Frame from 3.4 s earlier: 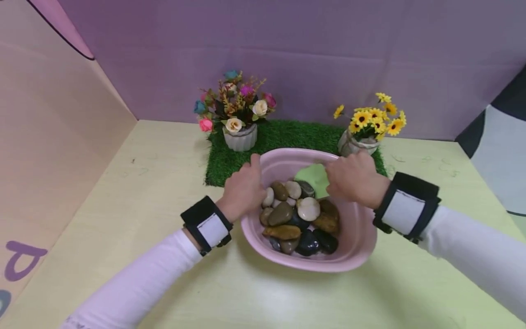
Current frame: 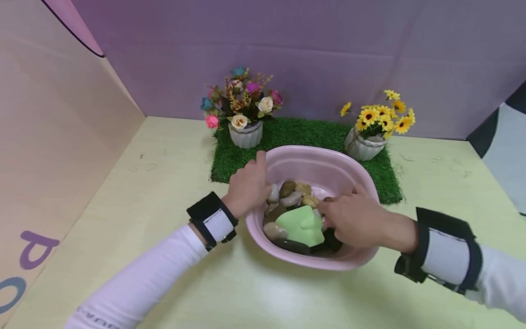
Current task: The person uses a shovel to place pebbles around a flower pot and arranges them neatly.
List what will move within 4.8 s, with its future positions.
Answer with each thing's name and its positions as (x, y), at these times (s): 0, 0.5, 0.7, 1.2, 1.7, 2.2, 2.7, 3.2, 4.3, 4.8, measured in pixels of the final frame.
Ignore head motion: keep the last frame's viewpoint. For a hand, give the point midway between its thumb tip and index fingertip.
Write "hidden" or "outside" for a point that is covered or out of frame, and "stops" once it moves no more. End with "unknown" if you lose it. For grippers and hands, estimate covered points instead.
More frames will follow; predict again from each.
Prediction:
green garden shovel: (302, 226) (307, 230) (313, 223) (310, 207) (306, 220) (306, 226) (306, 227) (304, 228) (304, 214) (309, 203)
dark grey oval pebble: (293, 247) (283, 242) (283, 239) (283, 239) (284, 242) (287, 240) (285, 238) (283, 238) (286, 223) (289, 210)
long tan pebble: hidden hidden hidden (293, 225) (288, 228) (292, 228) (291, 225) (289, 224) (289, 208) (294, 196)
small beige pebble: (275, 232) (273, 221) (271, 206) stops
right hand: (326, 224) (335, 226) (338, 214) (336, 209) (326, 218) (323, 222) (328, 224) (322, 226) (327, 215) (333, 206)

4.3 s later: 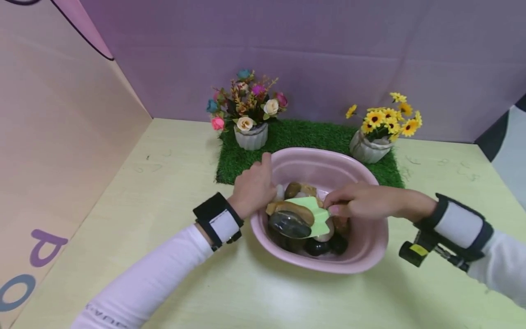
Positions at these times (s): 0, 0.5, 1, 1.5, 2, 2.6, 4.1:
green garden shovel: (309, 216) (314, 205) (317, 196) (326, 178) (345, 159) (371, 148) (390, 172)
dark grey oval pebble: (290, 225) (294, 211) (297, 200) (306, 178) (326, 156) (351, 143) (371, 167)
long tan pebble: (293, 210) (299, 198) (302, 187) (312, 168) (333, 149) (360, 138) (381, 165)
right hand: (332, 218) (338, 209) (341, 199) (345, 185) (362, 167) (387, 156) (406, 175)

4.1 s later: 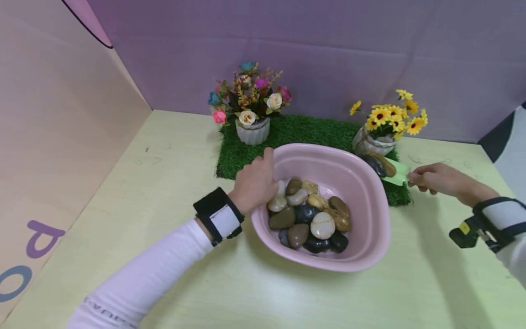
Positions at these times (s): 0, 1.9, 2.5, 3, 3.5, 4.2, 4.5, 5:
green garden shovel: (393, 171) hidden hidden (384, 159) (351, 162) (341, 181) (346, 187) (350, 193)

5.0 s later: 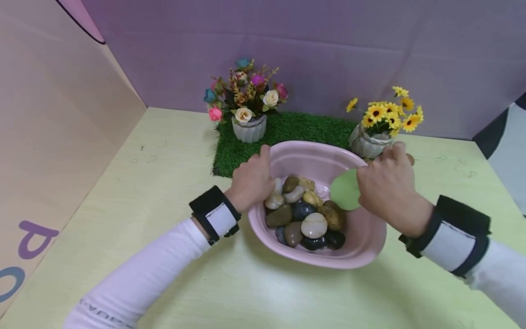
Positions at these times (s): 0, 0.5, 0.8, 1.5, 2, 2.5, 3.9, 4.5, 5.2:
green garden shovel: (346, 190) (350, 195) (351, 201) (352, 200) (346, 204) (350, 206) (327, 221) (322, 220) (312, 224)
large golden brown pebble: (330, 218) (330, 218) (328, 218) (326, 218) (327, 223) (327, 232) (314, 245) (310, 243) (293, 240)
small brown oval pebble: (334, 209) (335, 211) (336, 211) (333, 210) (334, 215) (334, 220) (320, 228) (318, 228) (307, 227)
round white pebble: (314, 226) (311, 226) (310, 226) (307, 226) (306, 230) (305, 231) (294, 231) (296, 218) hidden
right hand: (373, 188) (374, 197) (373, 203) (375, 196) (364, 193) (363, 193) (334, 205) (334, 206) (326, 214)

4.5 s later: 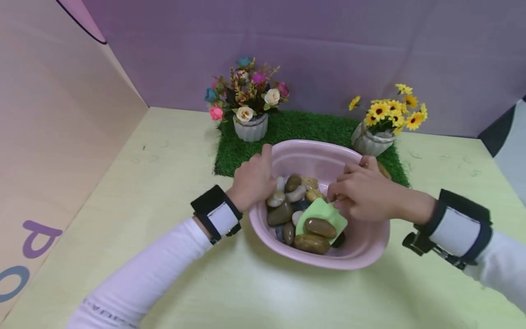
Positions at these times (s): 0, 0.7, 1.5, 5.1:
green garden shovel: (324, 219) (313, 223) (305, 220) (377, 166)
large golden brown pebble: (311, 243) (295, 240) (287, 226) hidden
small brown oval pebble: (320, 228) (309, 227) (304, 220) hidden
right hand: (336, 206) (328, 213) (324, 213) (391, 164)

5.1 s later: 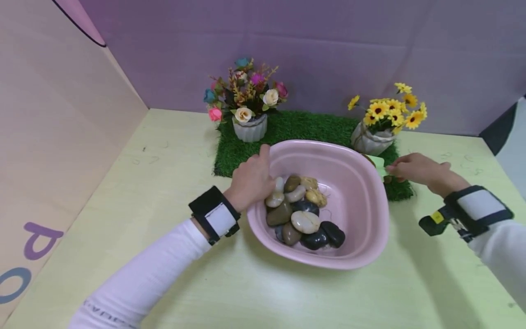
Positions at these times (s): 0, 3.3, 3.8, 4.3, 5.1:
green garden shovel: (376, 165) hidden (391, 177) (393, 161) (331, 153)

